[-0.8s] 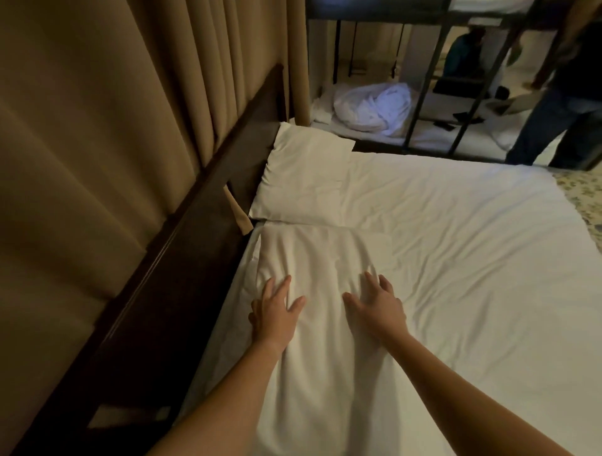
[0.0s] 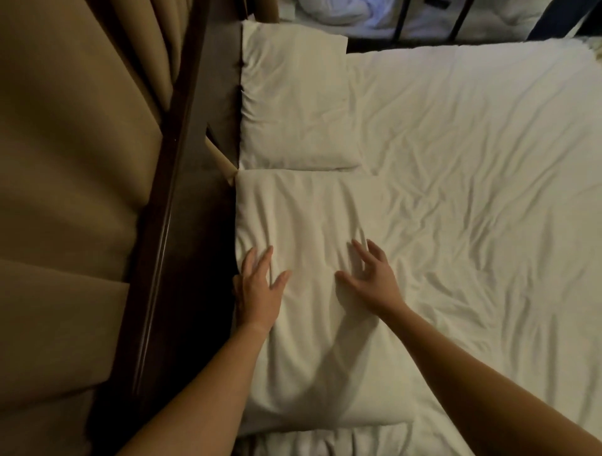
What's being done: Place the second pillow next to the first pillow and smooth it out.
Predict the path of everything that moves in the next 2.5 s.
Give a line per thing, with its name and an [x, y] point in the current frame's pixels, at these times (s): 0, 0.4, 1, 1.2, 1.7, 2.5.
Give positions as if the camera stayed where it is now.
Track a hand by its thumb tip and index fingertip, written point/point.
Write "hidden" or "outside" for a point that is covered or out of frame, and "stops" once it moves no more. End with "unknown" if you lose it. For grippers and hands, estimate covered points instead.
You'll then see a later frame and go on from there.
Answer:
left hand: [288, 273]/[272, 251] [270, 275]/[259, 257] [276, 267]/[268, 247] [276, 263]/[264, 245] [276, 316]/[267, 293] [278, 348]/[270, 321]
right hand: [337, 274]/[352, 241] [336, 267]/[352, 246] [349, 261]/[365, 248] [348, 261]/[363, 245] [341, 304]/[353, 281] [327, 337]/[340, 307]

